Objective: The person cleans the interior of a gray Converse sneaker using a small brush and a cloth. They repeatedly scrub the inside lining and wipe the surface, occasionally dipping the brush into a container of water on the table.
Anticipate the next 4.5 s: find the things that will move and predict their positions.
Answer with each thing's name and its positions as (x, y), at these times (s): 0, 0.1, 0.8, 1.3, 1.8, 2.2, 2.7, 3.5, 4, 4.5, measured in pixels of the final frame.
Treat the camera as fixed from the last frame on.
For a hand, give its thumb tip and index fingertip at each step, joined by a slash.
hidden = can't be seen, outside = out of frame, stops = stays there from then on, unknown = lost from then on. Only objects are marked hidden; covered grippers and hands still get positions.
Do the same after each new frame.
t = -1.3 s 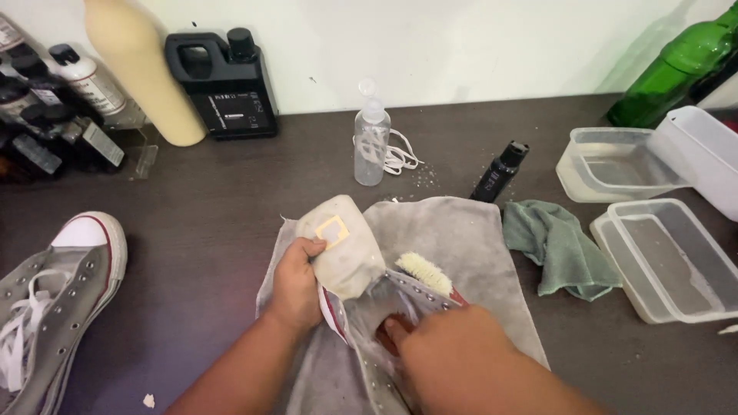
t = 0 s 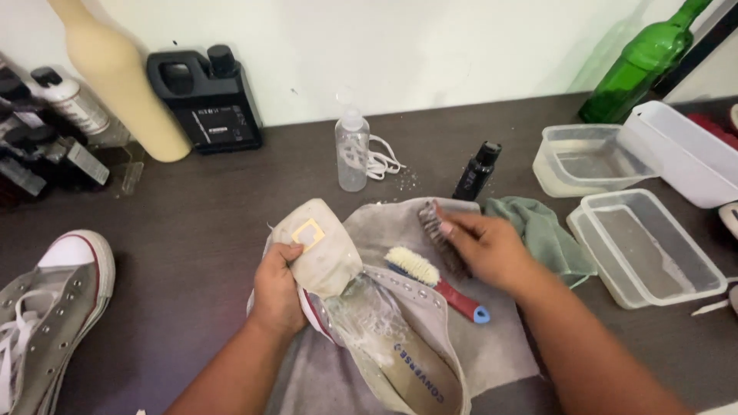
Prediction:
gray Converse sneaker without laces: (363, 317) (366, 314) (358, 307) (357, 305) (367, 305) (351, 300) (339, 301) (336, 296) (331, 290) (350, 298)
brown wooden shoe brush: (442, 240) (440, 243) (457, 241) stops
green cloth: (540, 234) (540, 234) (540, 234) (540, 234) (520, 213) (359, 304) (346, 321) (355, 287) (355, 274) (378, 349)
right hand: (447, 226)/(440, 221) (448, 234)/(441, 230) (464, 254)/(469, 253) (469, 271)/(483, 259) (537, 229)/(539, 200) (393, 340)/(372, 299) (344, 336)/(340, 295) (375, 354)/(339, 310) (352, 335)/(327, 298) (394, 364)/(400, 358)

